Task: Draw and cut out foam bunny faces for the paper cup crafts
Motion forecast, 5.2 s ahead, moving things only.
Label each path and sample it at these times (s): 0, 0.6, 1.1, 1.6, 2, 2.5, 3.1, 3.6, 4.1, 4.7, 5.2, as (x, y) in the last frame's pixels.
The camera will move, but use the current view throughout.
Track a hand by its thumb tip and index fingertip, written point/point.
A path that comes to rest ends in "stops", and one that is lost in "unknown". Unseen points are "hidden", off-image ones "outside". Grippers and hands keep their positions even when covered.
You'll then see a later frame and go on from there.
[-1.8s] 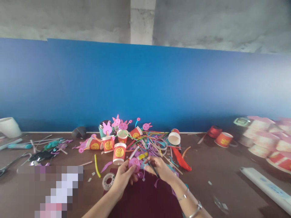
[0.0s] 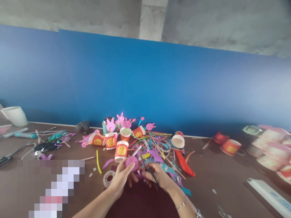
black-handled scissors: (147, 168) (146, 173) (145, 172) (155, 163) (156, 166) stops
round purple foam bunny face: (132, 163) (133, 165) (133, 165) (133, 174) (134, 182) (134, 184) (134, 186) (134, 184) (135, 184) hidden hidden
left hand: (136, 161)/(134, 162) (138, 163)/(135, 165) (138, 164)/(135, 165) (136, 177)/(137, 170) (133, 182)/(134, 176) (135, 182)/(131, 175) (131, 171)/(134, 174) (133, 179)/(135, 175) (128, 175)/(135, 177) (137, 185)/(140, 186) (134, 183)/(138, 182)
right hand: (140, 174)/(143, 175) (138, 178)/(141, 178) (138, 179)/(143, 179) (153, 167)/(155, 160) (156, 173)/(157, 158) (143, 169)/(142, 170) (143, 172)/(142, 172) (147, 169)/(142, 165) (139, 175)/(138, 172) (157, 160)/(154, 158) (138, 154)/(139, 151)

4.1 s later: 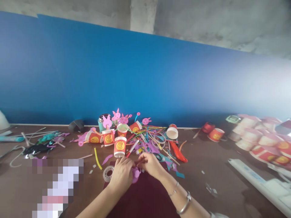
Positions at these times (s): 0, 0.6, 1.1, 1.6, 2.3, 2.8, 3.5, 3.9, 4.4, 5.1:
jagged purple foam scrap: hidden hidden hidden hidden hidden hidden hidden hidden (139, 170) (139, 159)
left hand: (128, 167)/(134, 169) (137, 176)/(140, 176) (134, 174)/(138, 173) (133, 171)/(137, 171) (133, 167)/(137, 164) (133, 164)/(137, 161) (130, 167)/(135, 167) (130, 167)/(134, 169) (131, 169)/(134, 169) (140, 178)/(142, 171)
right hand: (139, 167)/(138, 164) (154, 151)/(151, 150) (136, 147)/(137, 145) (137, 149)/(138, 146) (146, 135)/(145, 139) (154, 141)/(155, 144) (145, 160)/(143, 162) (149, 159)/(146, 160) (143, 172)/(141, 173) (135, 150)/(132, 152)

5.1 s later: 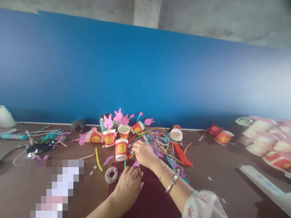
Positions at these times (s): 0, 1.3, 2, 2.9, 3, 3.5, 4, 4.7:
white marker with red cap: hidden (143, 140) (160, 161) (157, 164) stops
left hand: (142, 182)/(144, 174) (143, 183)/(144, 173) (142, 184)/(145, 180) (137, 181)/(141, 183) (137, 182)/(141, 183) (139, 182)/(142, 181) (139, 179)/(143, 179) (138, 178)/(143, 178)
right hand: (137, 151)/(133, 154) (138, 147)/(138, 138) (150, 155)/(148, 161) (145, 163)/(146, 165) (145, 164)/(146, 166) (147, 163)/(152, 169) (146, 163)/(151, 168) (146, 167)/(152, 171)

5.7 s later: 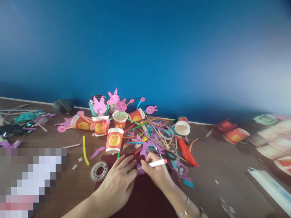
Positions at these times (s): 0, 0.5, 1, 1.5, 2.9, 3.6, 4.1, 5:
white marker with red cap: (155, 163) (155, 164) (156, 165) (157, 164) (158, 163) (159, 163) (161, 160) (164, 171)
left hand: (133, 177)/(139, 177) (132, 177)/(138, 178) (132, 177)/(138, 177) (132, 177)/(139, 177) (132, 176)/(137, 178) (133, 177)/(138, 177) (133, 170)/(139, 169) (143, 145)/(140, 146)
right hand: (142, 161)/(149, 166) (142, 160)/(149, 165) (144, 161)/(150, 166) (146, 164)/(152, 168) (146, 158)/(153, 165) (148, 163)/(154, 167) (151, 154)/(157, 161) (158, 159)/(156, 166)

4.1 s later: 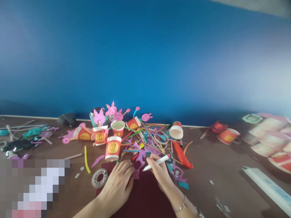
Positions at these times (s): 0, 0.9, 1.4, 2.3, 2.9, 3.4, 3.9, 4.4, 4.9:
black-handled scissors: hidden hidden hidden (160, 161) (162, 159) (170, 160) (154, 147) (146, 158) (148, 158)
white marker with red cap: (156, 163) (157, 172) (160, 178) (132, 153) (128, 170) hidden hidden hidden hidden
jagged purple foam scrap: (137, 172) (135, 172) (135, 173) (136, 176) (136, 176) (148, 163) (149, 148) (140, 143) (142, 145)
left hand: (130, 175)/(136, 173) (138, 150)/(136, 152) (149, 160)/(145, 164) (128, 137)/(127, 142) (125, 178)/(133, 167) (134, 164)/(139, 164) (146, 147)/(142, 149) (141, 145)/(136, 147) (143, 147)/(137, 150)
right hand: (146, 158)/(153, 165) (152, 162)/(151, 168) (154, 165)/(149, 170) (168, 169)/(160, 155) (168, 166)/(161, 156) (164, 164)/(163, 155) (148, 148)/(153, 143) (142, 162)/(140, 162) (143, 162)/(141, 161)

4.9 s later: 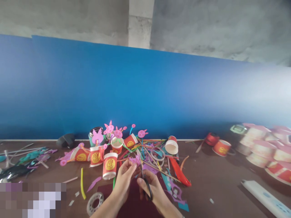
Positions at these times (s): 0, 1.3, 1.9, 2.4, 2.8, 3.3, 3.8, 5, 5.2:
left hand: (138, 164)/(133, 168) (136, 163)/(134, 166) (137, 161)/(135, 163) (137, 162)/(135, 164) (137, 162)/(136, 161) (137, 163)/(137, 162) (138, 163)/(137, 163) (138, 164)/(135, 168) (138, 164)/(134, 168)

